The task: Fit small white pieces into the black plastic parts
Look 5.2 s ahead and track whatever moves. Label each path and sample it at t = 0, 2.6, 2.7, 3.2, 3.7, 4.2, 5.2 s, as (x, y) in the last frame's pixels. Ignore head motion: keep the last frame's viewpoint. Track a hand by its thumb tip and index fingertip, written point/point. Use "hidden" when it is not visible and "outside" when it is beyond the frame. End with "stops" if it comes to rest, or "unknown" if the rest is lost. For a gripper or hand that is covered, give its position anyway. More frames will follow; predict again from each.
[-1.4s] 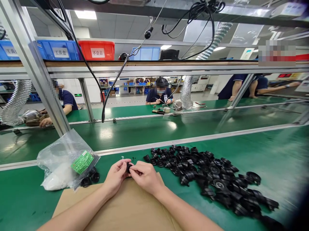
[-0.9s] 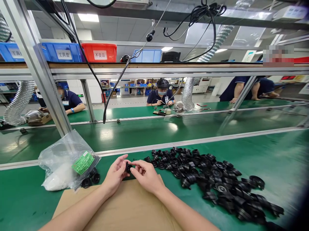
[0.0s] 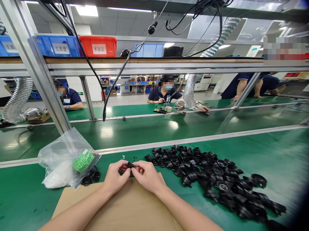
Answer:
left hand: (129, 169)/(131, 166) (122, 158)/(125, 156) (121, 158)/(124, 158) (119, 159)/(122, 162) (133, 163)/(131, 170) (133, 163)/(131, 170) (120, 169)/(117, 166)

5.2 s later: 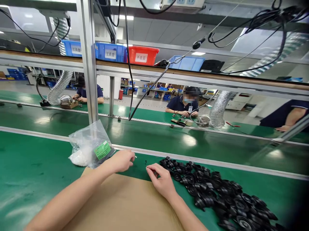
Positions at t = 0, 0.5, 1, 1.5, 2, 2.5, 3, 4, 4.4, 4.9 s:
black round plastic part: hidden hidden (137, 168) (138, 168) (138, 169) (138, 169) (143, 165) (146, 168) hidden hidden
right hand: (148, 169)/(146, 170) (149, 167)/(147, 169) (147, 170)/(145, 171) (147, 170)/(144, 173) (146, 171)/(144, 175) (146, 169)/(145, 170) (147, 167)/(145, 169) (153, 169)/(153, 171) (156, 168)/(150, 161) (153, 167)/(150, 165)

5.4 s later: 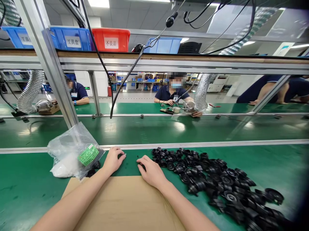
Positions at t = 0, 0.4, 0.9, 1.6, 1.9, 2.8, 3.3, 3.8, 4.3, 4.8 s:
black round plastic part: (97, 166) (97, 166) (97, 166) (97, 166) (97, 166) (97, 166) (113, 166) (133, 166) stops
left hand: (125, 154)/(125, 156) (121, 155)/(123, 158) (132, 158)/(131, 164) (138, 162)/(135, 168) (137, 161)/(133, 167) (138, 164)/(133, 169) (103, 161)/(103, 158) (133, 168)/(136, 169) (134, 170)/(138, 156) (133, 171)/(138, 156)
right hand: (141, 165)/(137, 162) (141, 164)/(140, 167) (139, 163)/(138, 166) (138, 164)/(135, 166) (138, 166)/(131, 165) (139, 166)/(134, 168) (138, 166)/(136, 170) (142, 162)/(139, 165) (140, 165)/(138, 169) (140, 167)/(139, 172)

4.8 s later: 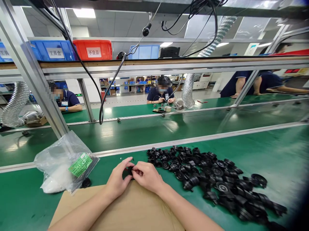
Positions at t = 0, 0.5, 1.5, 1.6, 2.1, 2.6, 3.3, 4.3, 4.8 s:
black round plastic part: (128, 171) (127, 171) (131, 164) (131, 165) (130, 166) (135, 166) hidden hidden hidden
left hand: (129, 176)/(132, 159) (129, 175)/(131, 158) (130, 168)/(130, 160) (129, 169)/(131, 162) (130, 170)/(131, 170) (130, 169)/(131, 165) (120, 162)/(123, 157) (122, 160)/(122, 164) (127, 161)/(126, 167)
right hand: (135, 171)/(134, 176) (134, 171)/(134, 177) (133, 166)/(134, 170) (133, 167)/(134, 171) (133, 170)/(133, 172) (141, 166)/(140, 170) (136, 166)/(135, 160) (138, 169)/(136, 171) (137, 170)/(135, 171)

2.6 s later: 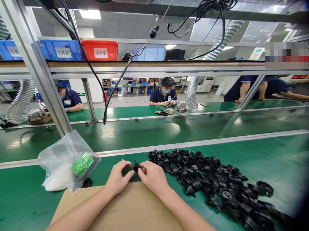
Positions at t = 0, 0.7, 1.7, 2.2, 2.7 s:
left hand: (131, 170)/(132, 166) (121, 162)/(124, 157) (123, 160)/(124, 164) (129, 162)/(128, 168) (132, 165)/(130, 170)
right hand: (142, 168)/(142, 171) (138, 167)/(136, 161) (139, 170)/(137, 172) stops

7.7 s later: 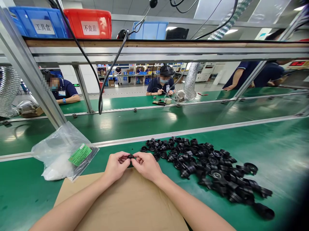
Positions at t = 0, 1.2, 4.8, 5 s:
black round plastic part: hidden hidden outside (86, 179)
left hand: (130, 159)/(133, 156) (132, 160)/(133, 157) outside (92, 185)/(93, 178)
right hand: (134, 160)/(132, 161) (150, 146)/(153, 144) (139, 149)/(134, 146) (136, 150)/(132, 147)

